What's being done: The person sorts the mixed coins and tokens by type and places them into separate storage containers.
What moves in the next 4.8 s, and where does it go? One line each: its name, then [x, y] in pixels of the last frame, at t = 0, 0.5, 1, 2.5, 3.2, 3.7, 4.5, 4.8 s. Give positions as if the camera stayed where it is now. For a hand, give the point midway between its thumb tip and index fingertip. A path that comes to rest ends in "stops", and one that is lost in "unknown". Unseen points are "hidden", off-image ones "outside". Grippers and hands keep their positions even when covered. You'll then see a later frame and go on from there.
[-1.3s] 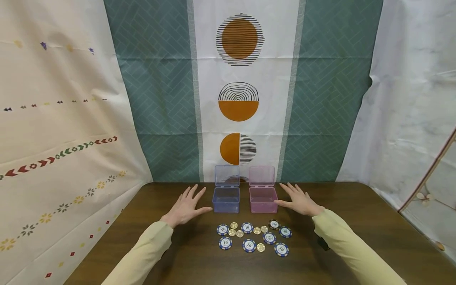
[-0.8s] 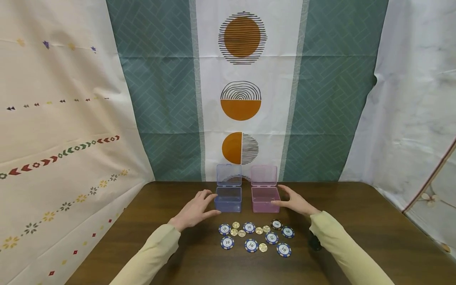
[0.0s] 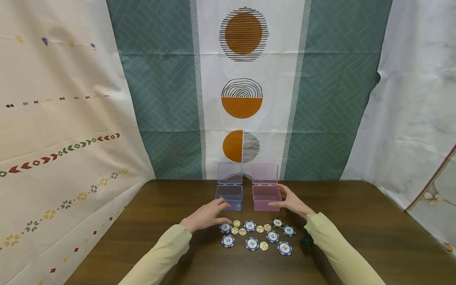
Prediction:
gold coin: [237, 223] [237, 223] [237, 223] [237, 223] [237, 223] [236, 223] [239, 217] [242, 213]
left hand: [229, 217] [233, 222] [235, 224] [237, 223] [236, 223] [236, 223] [237, 216] [239, 212]

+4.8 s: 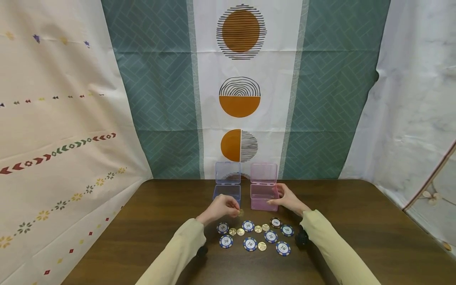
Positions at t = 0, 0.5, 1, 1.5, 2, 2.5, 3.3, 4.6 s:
gold coin: [240, 213] [244, 200] [248, 192] [253, 190] [256, 196] [259, 202] stops
left hand: [237, 212] [240, 200] [245, 193] [249, 190] [253, 190] [252, 189] [250, 195] [235, 222]

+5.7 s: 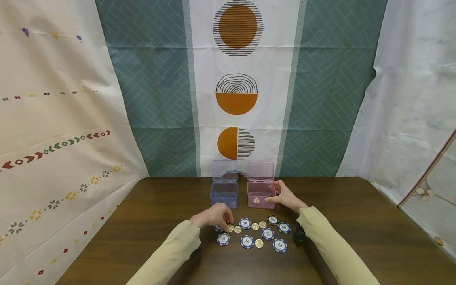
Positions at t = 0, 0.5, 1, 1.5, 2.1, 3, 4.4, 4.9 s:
gold coin: [230, 228] [230, 228] [231, 226] [235, 220] [240, 202] [246, 190] hidden hidden
left hand: [228, 228] [227, 228] [229, 226] [234, 219] [238, 202] [244, 190] [250, 182] [250, 182]

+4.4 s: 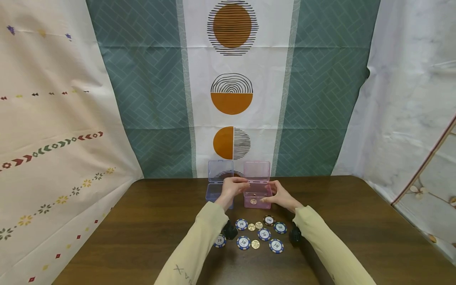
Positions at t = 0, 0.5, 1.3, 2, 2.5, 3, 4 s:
left hand: [246, 182] [246, 182] [245, 201] [237, 215] [232, 222] [230, 228] [232, 231]

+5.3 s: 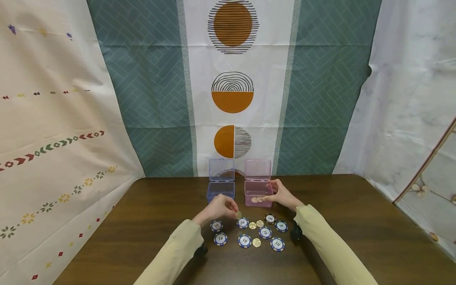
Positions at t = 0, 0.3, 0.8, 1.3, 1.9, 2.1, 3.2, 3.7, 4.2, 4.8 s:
gold coin: [239, 215] [240, 211] [243, 203] [248, 195] [250, 189] [249, 188] [251, 198] stops
left hand: [235, 215] [237, 211] [239, 203] [244, 195] [246, 189] [246, 188] [251, 187] [252, 197] [249, 209] [246, 220]

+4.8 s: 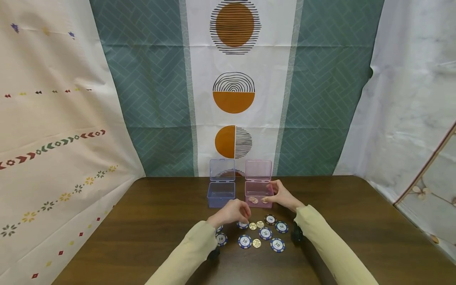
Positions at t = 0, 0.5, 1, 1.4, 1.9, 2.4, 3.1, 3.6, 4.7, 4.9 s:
gold coin: [253, 226] [253, 226] [254, 225] [254, 224] [255, 225] [255, 223] [255, 211] [254, 201] [252, 185] hidden
left hand: [247, 221] [249, 224] [251, 225] [251, 225] [253, 225] [254, 224] [254, 211] [250, 200] [249, 184] [247, 185]

